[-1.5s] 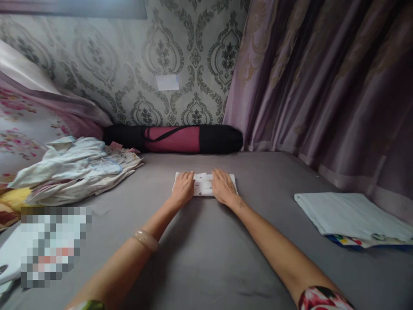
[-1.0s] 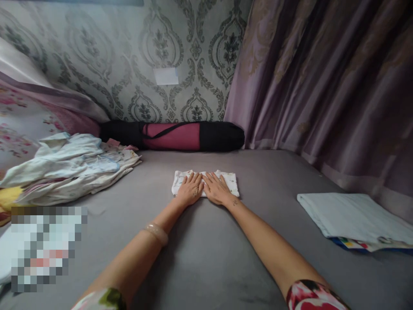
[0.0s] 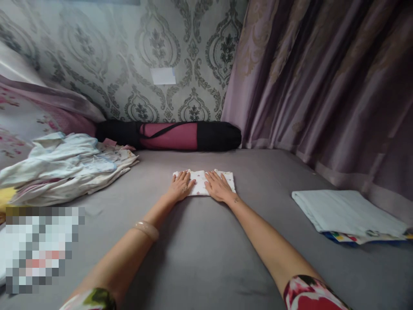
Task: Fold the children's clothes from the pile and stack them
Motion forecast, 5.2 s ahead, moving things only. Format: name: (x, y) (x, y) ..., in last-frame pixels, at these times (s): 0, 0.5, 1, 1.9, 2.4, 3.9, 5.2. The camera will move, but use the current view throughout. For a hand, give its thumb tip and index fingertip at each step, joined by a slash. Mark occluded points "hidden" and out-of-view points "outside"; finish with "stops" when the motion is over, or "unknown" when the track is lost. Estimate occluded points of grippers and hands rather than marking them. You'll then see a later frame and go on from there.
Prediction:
left hand: (194, 181)/(191, 173) (186, 182)/(182, 176) (179, 180)/(180, 175) (173, 181)/(178, 176) (168, 182)/(174, 174) (162, 176)/(168, 174) (186, 185)/(187, 178)
right hand: (206, 183)/(205, 174) (218, 181)/(221, 173) (218, 179)/(221, 171) (209, 179)/(212, 172) (192, 179)/(195, 171) (169, 184)/(170, 173) (191, 183)/(193, 174)

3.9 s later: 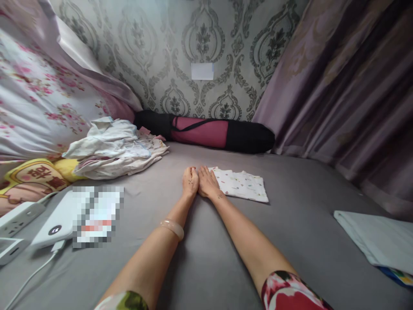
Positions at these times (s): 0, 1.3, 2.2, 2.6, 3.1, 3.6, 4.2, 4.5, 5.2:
white baby garment with small colorful print: (230, 183) (230, 183) (230, 183) (230, 183) (232, 184) (238, 180) (238, 193) (238, 194) (230, 192)
left hand: (192, 169)/(197, 169) (216, 182)/(215, 176) (216, 182)/(214, 175) (209, 173)/(212, 168) (209, 173)/(211, 170) (214, 167)/(212, 167) (204, 195)/(212, 192) (216, 184)/(220, 179) (226, 191)/(223, 180)
right hand: (198, 178)/(199, 168) (220, 181)/(221, 172) (246, 181)/(246, 174) (255, 179)/(253, 173) (255, 178)/(252, 175) (263, 173)/(259, 171) (273, 202)/(260, 198) (247, 184)/(238, 180) (230, 189)/(227, 178)

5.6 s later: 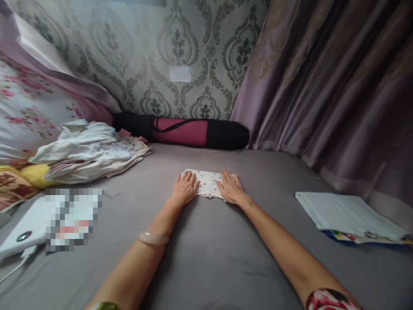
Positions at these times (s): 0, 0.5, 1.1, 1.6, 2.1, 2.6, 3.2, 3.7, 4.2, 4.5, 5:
left hand: (198, 182)/(196, 176) (191, 181)/(192, 179) (183, 177)/(188, 172) (181, 177)/(186, 173) (174, 176)/(179, 172) (172, 176)/(176, 170) (171, 176)/(175, 170) (172, 175)/(176, 170) (197, 179)/(199, 172) (199, 183)/(199, 176) (201, 184)/(201, 176)
right hand: (217, 182)/(221, 173) (224, 181)/(229, 174) (217, 178)/(219, 170) (213, 179)/(214, 173) (203, 179)/(206, 172) (187, 176)/(191, 169) (179, 176)/(184, 168) (179, 175)/(182, 169) (203, 180)/(204, 172) (203, 181)/(204, 173) (212, 182)/(215, 175)

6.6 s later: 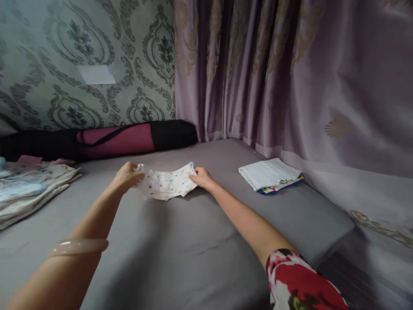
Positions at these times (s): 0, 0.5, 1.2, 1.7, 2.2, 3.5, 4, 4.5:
white baby garment with small colorful print: (167, 183) (235, 169) (277, 165) (272, 169) (273, 171) (218, 171) stops
right hand: (192, 176)/(192, 175) (257, 165)/(253, 157) (298, 160)/(289, 156) (295, 162)/(288, 161) (289, 168)/(283, 164) unknown

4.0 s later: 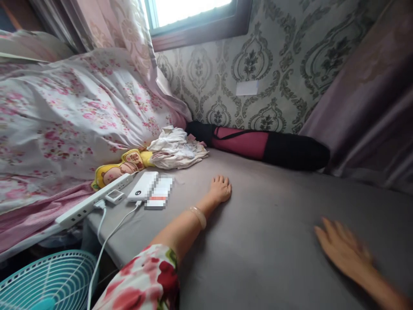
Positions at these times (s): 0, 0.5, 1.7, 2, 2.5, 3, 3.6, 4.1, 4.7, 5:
white baby top with blue trim: (172, 141) (172, 141) (188, 139) (210, 143) (250, 166) (261, 175) (263, 220) (266, 220) (271, 223) (263, 220)
left hand: (232, 185)/(229, 180) (208, 173)/(211, 173) (191, 131)/(185, 133) (212, 120)/(207, 122) (268, 131)/(266, 128) (271, 133)/(269, 129) (250, 183)/(240, 190) (268, 199)/(273, 192) (289, 199)/(285, 204) (247, 181)/(247, 184)

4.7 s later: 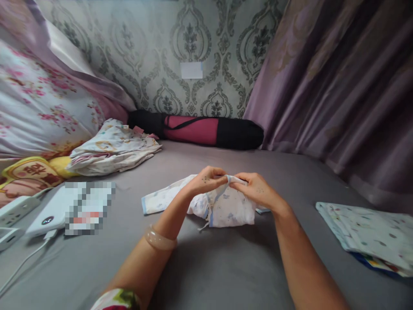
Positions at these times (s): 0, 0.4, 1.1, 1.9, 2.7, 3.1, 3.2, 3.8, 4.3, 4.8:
white baby top with blue trim: (219, 203) (213, 202) (216, 194) (222, 160) (229, 168) (232, 163) (229, 169) (236, 198) (214, 226) (213, 210)
left hand: (229, 179)/(229, 184) (196, 169)/(198, 172) (198, 164)/(195, 168) (206, 127)/(198, 131) (203, 117)/(199, 124) (205, 124)/(202, 129) (205, 126)/(201, 128) (184, 132)/(185, 125) (195, 176)/(192, 180) (198, 171)/(195, 174)
right hand: (231, 183)/(228, 183) (232, 179)/(229, 182) (240, 175)/(238, 178) (271, 135)/(267, 136) (277, 130)/(275, 136) (274, 134)/(268, 139) (272, 135)/(268, 139) (316, 154)/(296, 154) (238, 183)/(238, 187) (233, 177)/(236, 180)

